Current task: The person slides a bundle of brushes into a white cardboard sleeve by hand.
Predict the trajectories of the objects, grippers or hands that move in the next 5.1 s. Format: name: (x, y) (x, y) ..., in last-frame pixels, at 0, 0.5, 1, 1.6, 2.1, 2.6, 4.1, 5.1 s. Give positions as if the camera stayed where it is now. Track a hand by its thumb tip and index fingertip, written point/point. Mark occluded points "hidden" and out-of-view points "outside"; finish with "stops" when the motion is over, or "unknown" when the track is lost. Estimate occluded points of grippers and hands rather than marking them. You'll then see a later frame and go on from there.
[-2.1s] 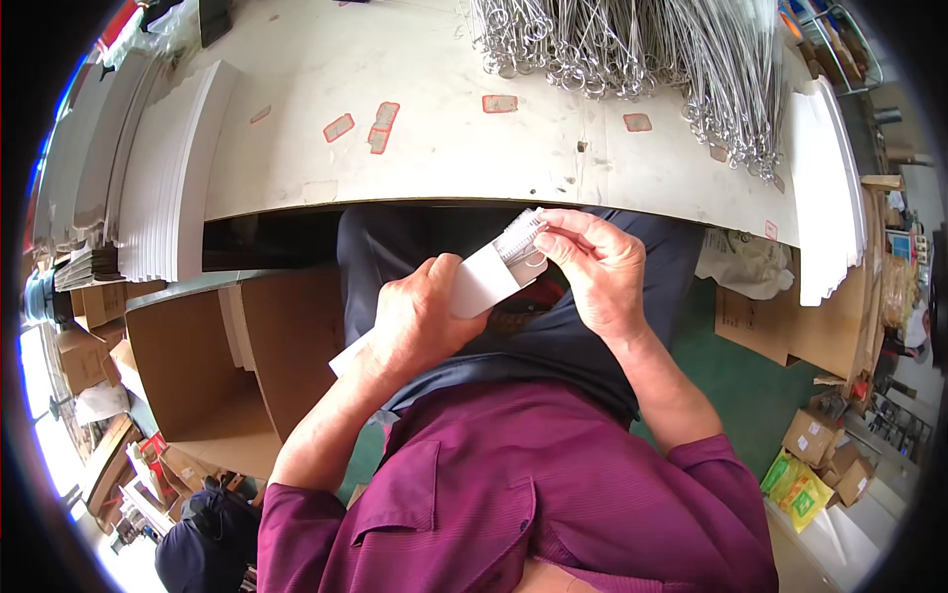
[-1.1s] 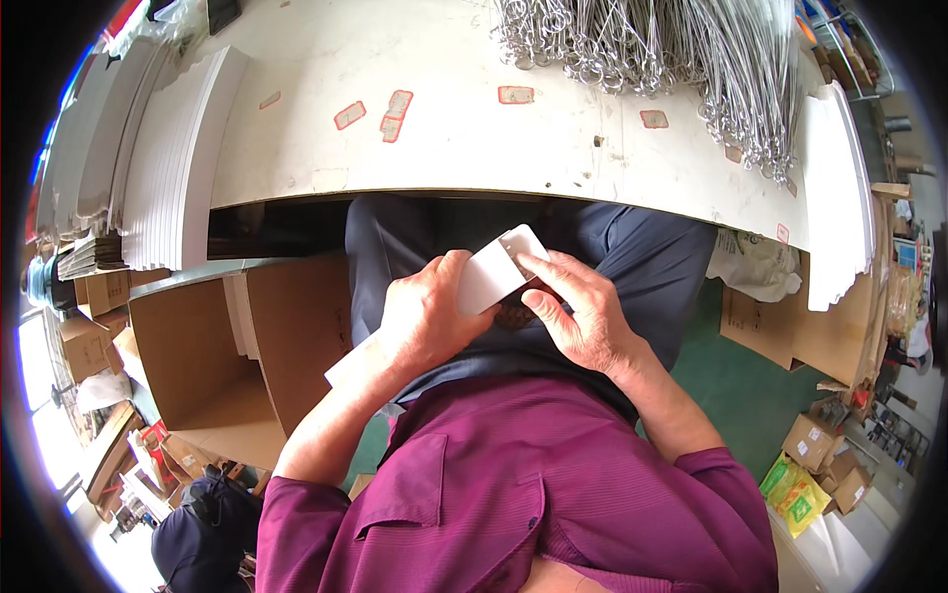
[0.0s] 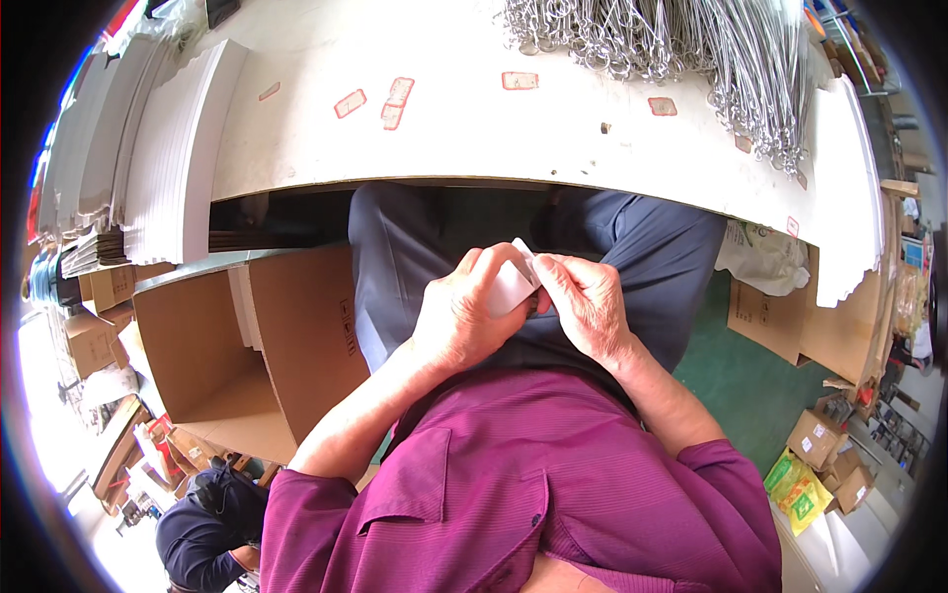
white cardboard sleeve: (492, 299) (488, 296) (490, 298) (484, 295) (480, 288) (475, 285) hidden hidden
white cardboard sleeve: hidden hidden hidden hidden hidden hidden (844, 194) (682, 99)
left hand: (521, 303)/(513, 252) (521, 293)/(488, 244) (521, 300)/(493, 264) (507, 295)/(481, 252) (503, 287)/(473, 244) (497, 295)/(469, 251) (333, 106)/(320, 81) (375, 135)/(375, 109)
right hand: (539, 264)/(527, 266) (501, 270)/(506, 262) (518, 259)/(520, 270) (497, 293)/(499, 247) (495, 283)/(492, 242) (499, 271)/(492, 240) (809, 267)/(840, 258) (764, 234)/(804, 205)

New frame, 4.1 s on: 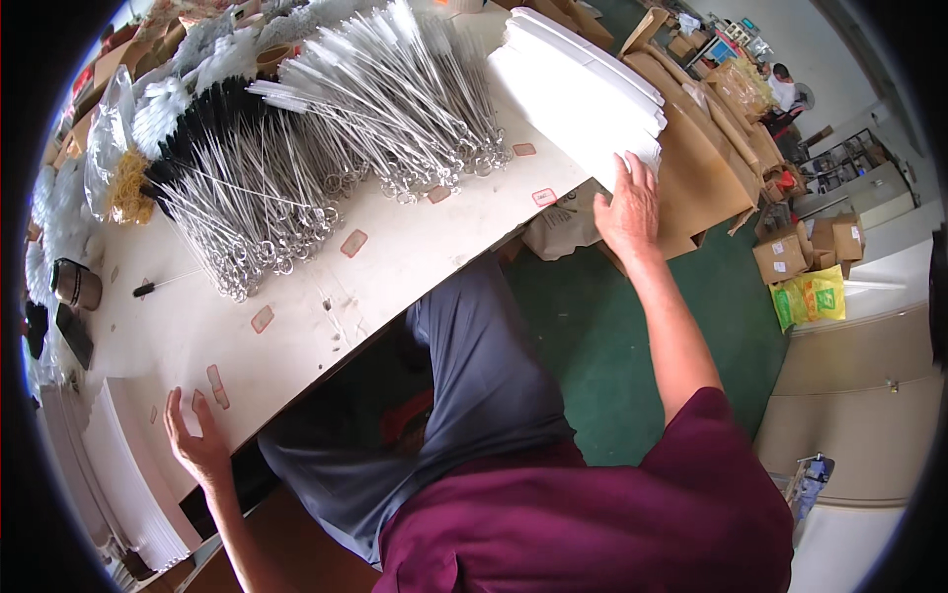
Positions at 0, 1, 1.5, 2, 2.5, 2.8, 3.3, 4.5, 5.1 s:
white cardboard sleeve: (575, 107) (373, 208) (303, 382) (295, 408) (297, 426) (295, 429) (302, 433) (298, 396) (299, 338)
left hand: (194, 402)/(175, 390) (224, 415)/(211, 401) (351, 393)/(310, 332) (337, 396)/(302, 346) (335, 409)/(302, 366) (335, 410)/(304, 366) (344, 421)/(314, 377) (323, 406)/(284, 359) (292, 373)/(260, 342)
right hand: (602, 193)/(619, 156) (507, 240)/(515, 182) (407, 357)/(360, 320) (386, 352)/(365, 308) (364, 367)/(362, 337) (362, 367)/(360, 352) (374, 359)/(369, 370) (349, 377)/(312, 340) (340, 332)/(308, 303)

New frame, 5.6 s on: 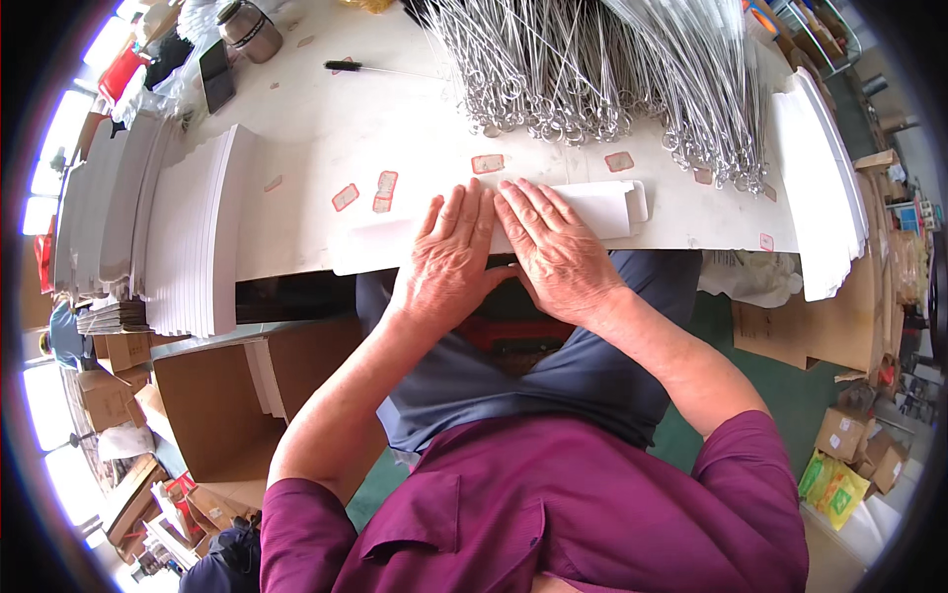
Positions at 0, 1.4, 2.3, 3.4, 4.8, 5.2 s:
white cardboard sleeve: (493, 225) (461, 323) (488, 336) (522, 320) (513, 321) (517, 309)
left hand: (505, 271)/(483, 194) (495, 341)/(469, 290) (516, 340)/(501, 289) (538, 335)/(506, 306) (524, 337)/(497, 314) (525, 333)/(500, 314)
right hand: (518, 259)/(506, 197) (541, 301)/(545, 272) (513, 325)/(511, 306) (533, 299)/(535, 302) (524, 308)/(518, 298) (517, 320)/(510, 295)

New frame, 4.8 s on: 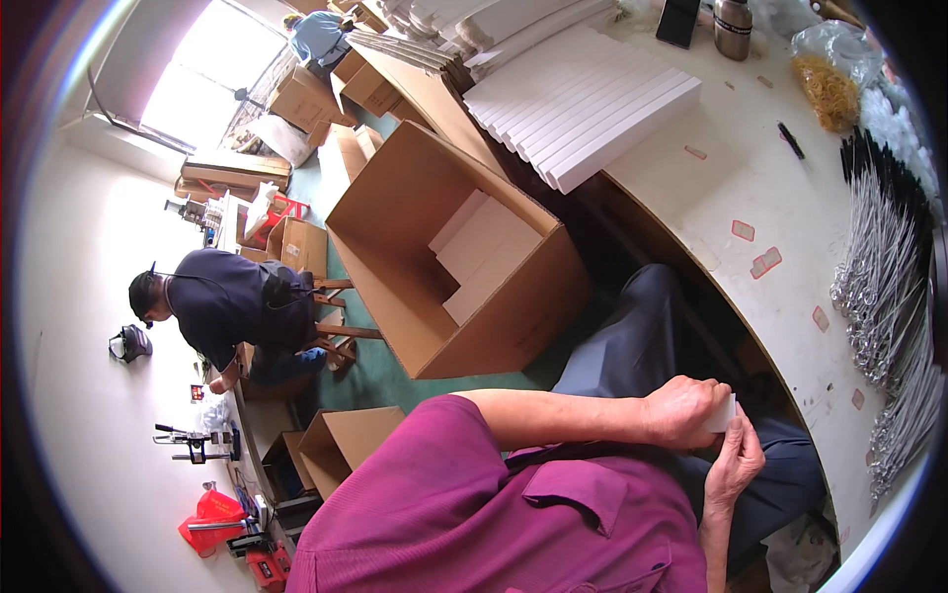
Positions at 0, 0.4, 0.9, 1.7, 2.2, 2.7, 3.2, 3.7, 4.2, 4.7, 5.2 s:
white cardboard sleeve: (714, 415) (725, 412) (732, 416) (738, 411) (741, 406) (752, 352) (738, 201) (753, 215) (815, 233) stops
left hand: (713, 432)/(717, 401) (716, 431)/(716, 402) (723, 432)/(727, 400) (710, 432)/(727, 378) (711, 428)/(729, 377) (678, 380)/(698, 327) (684, 226)/(681, 174) (730, 223)/(694, 200) (809, 267)/(813, 251) (831, 268)/(818, 266) (844, 243)/(838, 239)
right hand: (736, 417)/(733, 405) (727, 419)/(735, 399) (736, 422)/(740, 400) (722, 419)/(748, 397) (725, 413)/(744, 390) (806, 395)/(811, 379) (813, 382)/(816, 376) (810, 382)/(815, 376) stops

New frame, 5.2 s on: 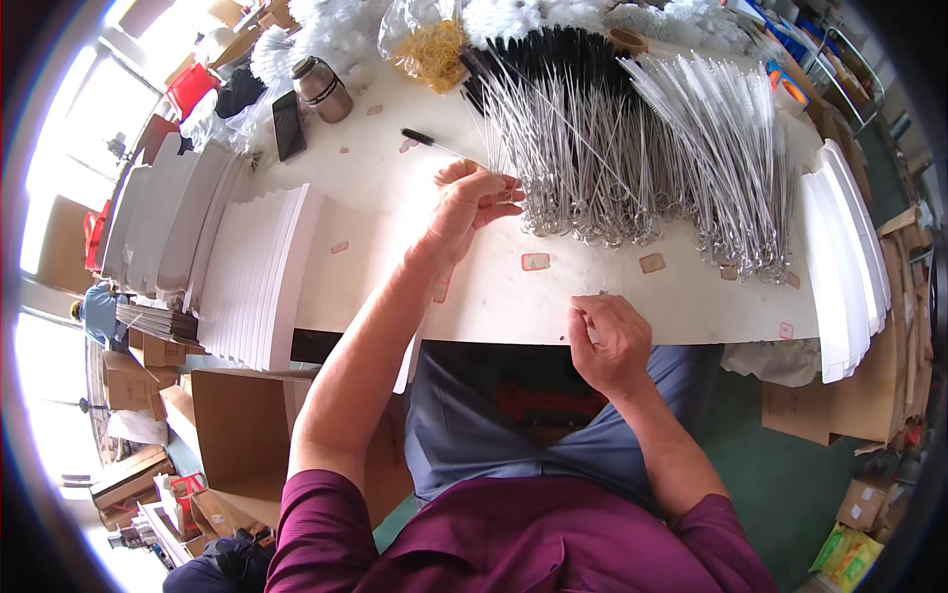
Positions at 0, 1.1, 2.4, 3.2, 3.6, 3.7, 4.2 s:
bunch of black-bristled wire brushes: hidden (533, 142) (516, 138) (458, 102) (506, 165) (563, 174) (642, 255)
left hand: (501, 179)/(495, 182) (529, 168)/(530, 176) (523, 151)/(535, 159) (477, 140)/(496, 154) (484, 247)/(512, 271) (527, 276)/(551, 302) (534, 328)/(558, 338)
right hand: (578, 310)/(579, 305) (549, 180)/(553, 187) (559, 146)/(566, 131) (555, 122)/(569, 114) (561, 158)/(540, 157) (568, 182)/(537, 192) (666, 229)/(639, 233)

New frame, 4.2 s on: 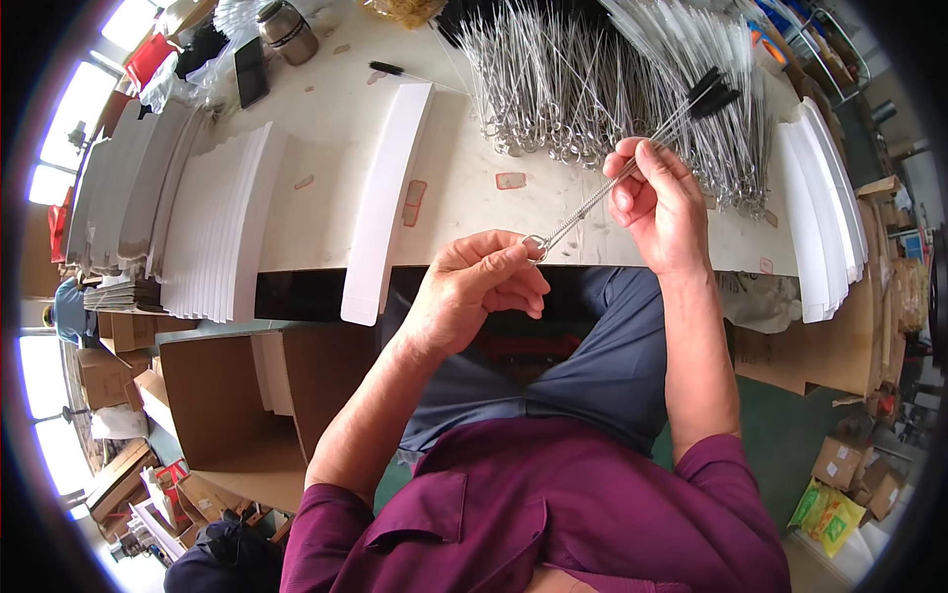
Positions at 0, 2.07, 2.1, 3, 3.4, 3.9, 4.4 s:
bunch of black-bristled wire brushes: (628, 168) (606, 212) (606, 210) (621, 197) (734, 214) (746, 220) (744, 221)
left hand: (517, 242)/(541, 255) (528, 283)/(531, 289) (531, 287)/(535, 291) (558, 330)/(576, 332) (624, 273)/(629, 274) (699, 177)/(688, 170) (693, 190)/(682, 187)
right hand: (651, 145)/(623, 148) (592, 227)/(588, 251) (594, 225)/(589, 250) (630, 195)/(597, 190) (751, 193)/(727, 186) (754, 206)/(733, 202) (751, 206)/(730, 202)

